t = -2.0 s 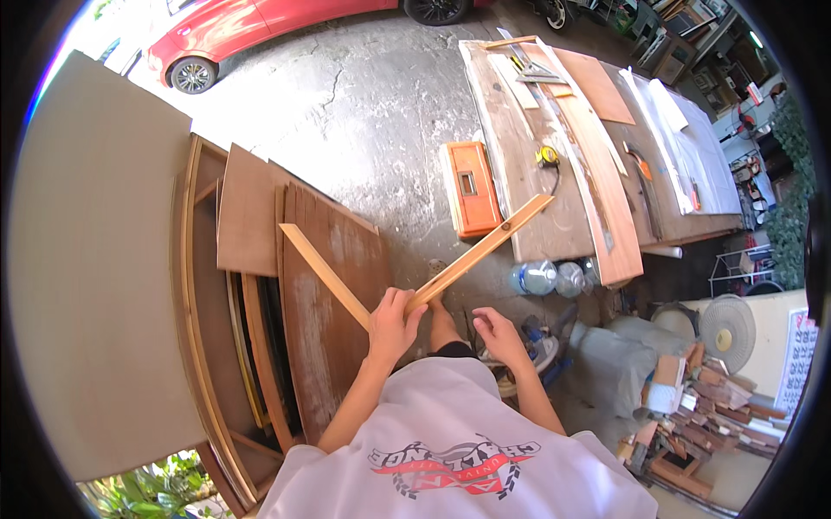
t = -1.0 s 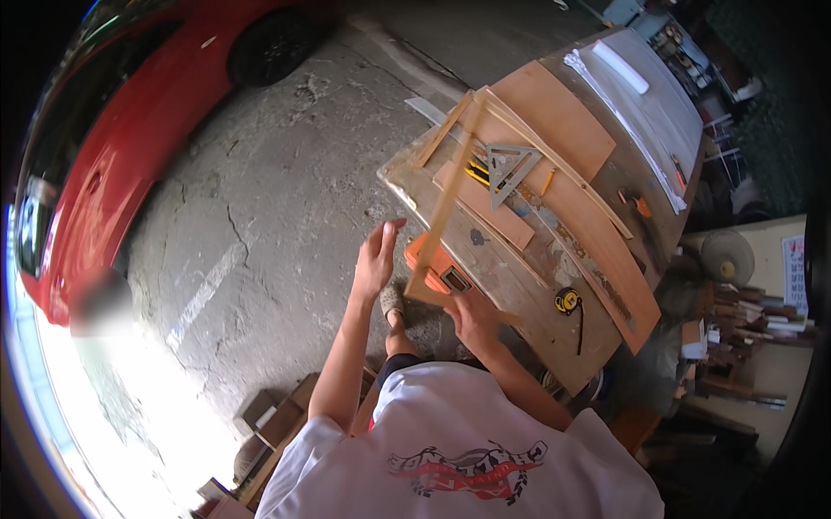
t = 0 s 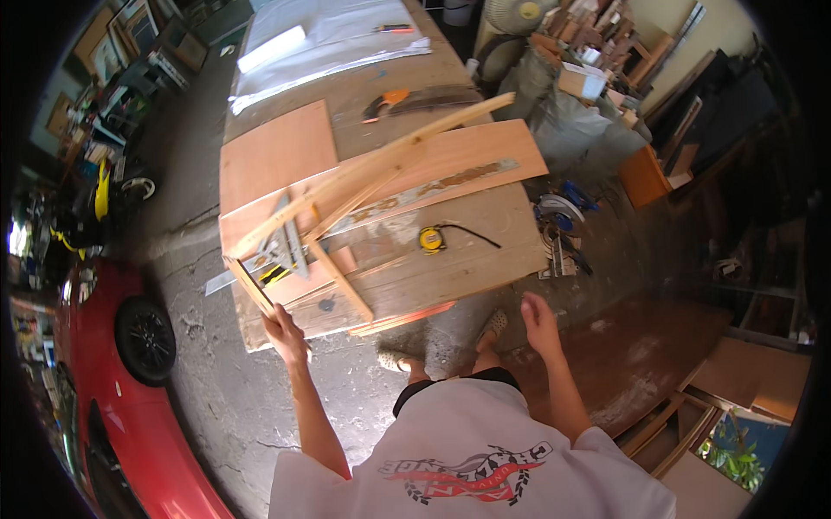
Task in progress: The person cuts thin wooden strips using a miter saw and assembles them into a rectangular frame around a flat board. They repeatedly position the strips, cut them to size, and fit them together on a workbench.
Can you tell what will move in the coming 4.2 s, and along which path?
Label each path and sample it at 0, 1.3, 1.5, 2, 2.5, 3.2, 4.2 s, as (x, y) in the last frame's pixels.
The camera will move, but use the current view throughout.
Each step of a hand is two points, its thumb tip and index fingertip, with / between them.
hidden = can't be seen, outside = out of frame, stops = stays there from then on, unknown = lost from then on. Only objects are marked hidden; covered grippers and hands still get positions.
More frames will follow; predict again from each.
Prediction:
L-shaped wooden frame half: (357, 169) (665, 187) (662, 181) (667, 163) (656, 237) (625, 264) (566, 264)
left hand: (276, 304)/(283, 315) (665, 183)/(663, 163) (657, 178)/(656, 163) (657, 205)/(654, 193) (657, 262)/(651, 257) (632, 285)/(628, 286) (568, 274)/(563, 273)
right hand: (520, 306)/(523, 294) (700, 173)/(694, 168) (692, 171)/(684, 167) (663, 221)/(658, 223) (668, 224)/(666, 226) (603, 184)/(601, 183) (564, 192)/(562, 188)

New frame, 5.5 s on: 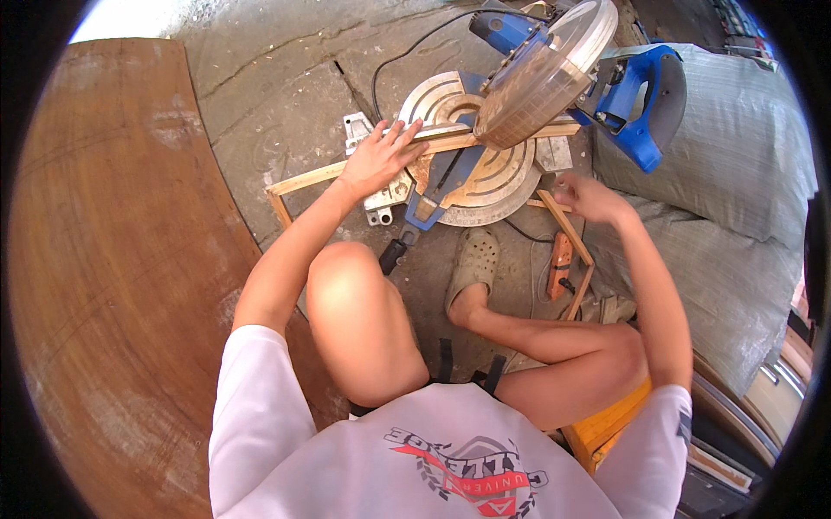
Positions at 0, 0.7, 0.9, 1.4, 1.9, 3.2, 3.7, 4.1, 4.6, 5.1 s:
L-shaped wooden frame half: (422, 147) (430, 148) (429, 147) (413, 153) (338, 177) stops
blue and silver miter saw: (526, 110) (526, 110) (526, 110) (526, 110) (526, 88) (465, 134) stops
left hand: (399, 159)/(425, 142) (401, 158)/(425, 145) (402, 158)/(428, 144) (407, 158)/(430, 144) (408, 161)/(431, 151) (405, 178)/(399, 172) (404, 174)/(396, 169) (408, 172)/(399, 166) (403, 179)/(398, 172) (406, 179)/(400, 172)
right hand: (557, 195)/(560, 184) (573, 126)/(567, 129) (573, 128)/(568, 130) (572, 129)/(571, 130) (677, 50)/(671, 83) (612, 243)/(612, 228) (608, 237)/(611, 222) (599, 243)/(608, 230) stops

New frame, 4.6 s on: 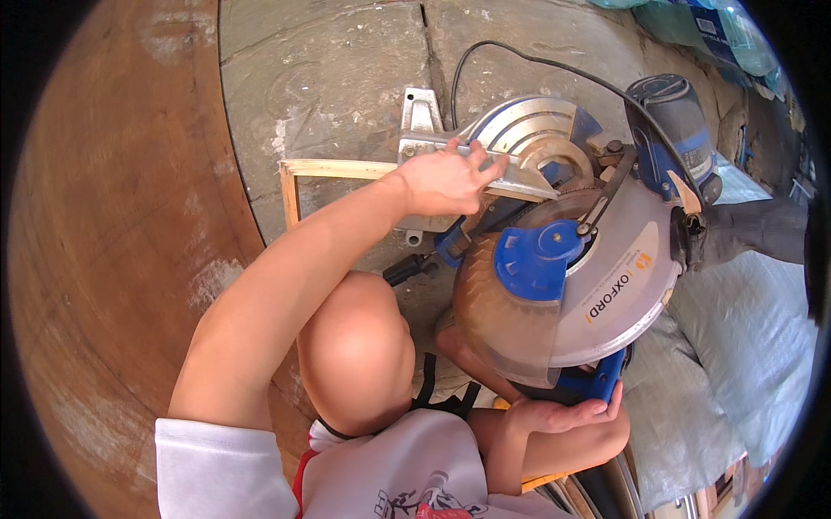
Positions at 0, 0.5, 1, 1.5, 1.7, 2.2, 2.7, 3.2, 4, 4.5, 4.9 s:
blue and silver miter saw: (566, 250) (564, 252) (558, 248) (566, 253) (579, 262) (571, 267) (550, 284) (542, 283) (535, 280) (533, 277) (532, 273)
left hand: (452, 201)/(449, 190) (456, 202)/(450, 189) (458, 199)/(454, 187) (465, 196)/(467, 176) (458, 198)/(460, 181) (458, 196)/(454, 183) (469, 185)/(465, 175) (473, 185)/(485, 161) (474, 184)/(482, 165) (472, 186)/(488, 163) (471, 187)/(471, 173)
right hand: (607, 406)/(619, 379) (612, 410)/(624, 381) (614, 407)/(627, 379) (617, 424)/(636, 385) (644, 427)/(654, 376) (634, 424)/(647, 378) (629, 420)/(644, 374) (624, 418)/(639, 373) (617, 419)/(633, 374) (609, 417)/(626, 372) (607, 415)/(624, 373)

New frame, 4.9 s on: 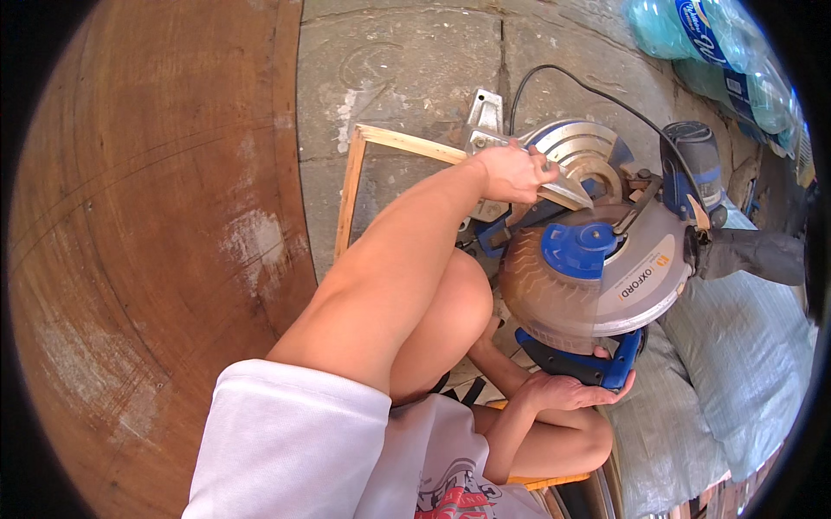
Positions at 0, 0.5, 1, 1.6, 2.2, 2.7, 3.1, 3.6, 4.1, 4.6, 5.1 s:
blue and silver miter saw: (596, 244) (594, 245) (591, 244) (591, 242) (590, 242) (589, 241) (589, 240) (589, 241) (587, 241) (585, 239) (574, 235)
left hand: (516, 188)/(517, 176) (516, 185)/(520, 172) (517, 187)/(535, 167) (516, 187)/(518, 173) (516, 187)/(537, 170) (515, 188)/(510, 180) (515, 188)/(508, 179) (515, 187)/(509, 179) (511, 186)/(505, 178) (510, 184)/(507, 177) (515, 185)/(515, 178)
right hand: (619, 402)/(633, 368) (617, 401)/(632, 366) (613, 399)/(629, 366) (611, 401)/(626, 369) (611, 402)/(626, 369) (606, 400)/(623, 368) (606, 400)/(621, 366) (607, 398)/(623, 364) (606, 393)/(621, 357) (600, 396)/(615, 363) (583, 386)/(600, 355)

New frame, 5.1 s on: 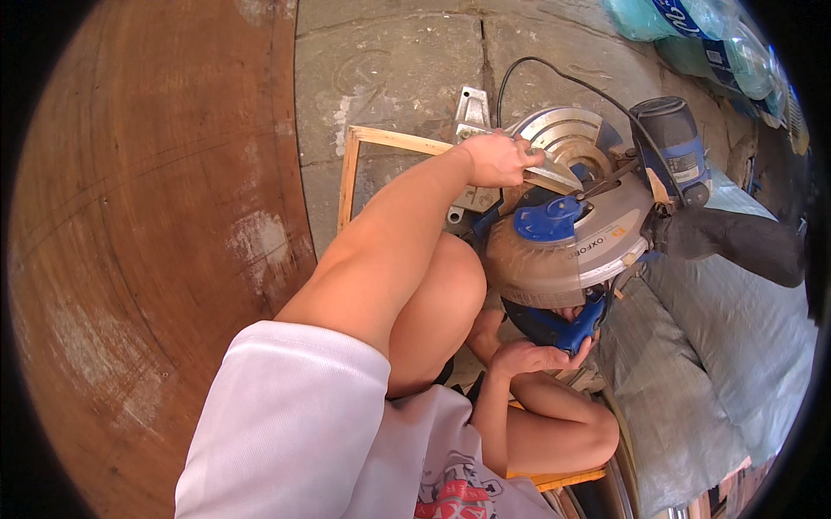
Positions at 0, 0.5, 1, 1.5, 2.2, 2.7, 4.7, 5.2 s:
L-shaped wooden frame half: (432, 148) (431, 141) (488, 158) (419, 172) hidden hidden hidden hidden
blue and silver miter saw: (567, 221) (649, 198) (628, 189) (615, 191) (580, 190) (580, 190) hidden hidden
left hand: (505, 175)/(505, 169) (504, 169)/(527, 166) (431, 160)/(438, 139) (359, 159)/(367, 152) unknown
right hand: (580, 367)/(598, 336) (754, 287)/(748, 278) (760, 282)/(750, 274) (739, 276)/(738, 264) (609, 428)/(595, 432) unknown

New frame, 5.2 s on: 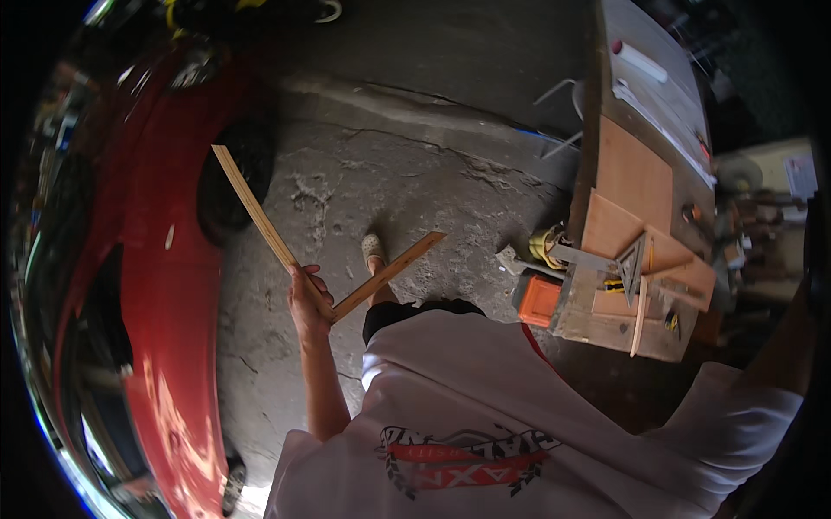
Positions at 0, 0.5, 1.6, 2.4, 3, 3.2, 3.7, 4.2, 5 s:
L-shaped wooden frame half: (662, 272) (662, 272) (672, 269) (680, 263) (680, 242) (661, 226) (634, 228) (626, 228) (626, 223)
L-shaped wooden frame half: (266, 230) (404, 36) (650, 91) (645, 129) (638, 148) (633, 151) (632, 148) (629, 147) (625, 142)
left hand: (289, 269)/(315, 270) (384, 58)/(392, 86) (633, 87)/(622, 85) (631, 122)/(623, 118) (617, 138)/(619, 132) (613, 142)/(617, 134) (612, 140)/(618, 134) (611, 138)/(615, 134) (655, 164)/(663, 161)

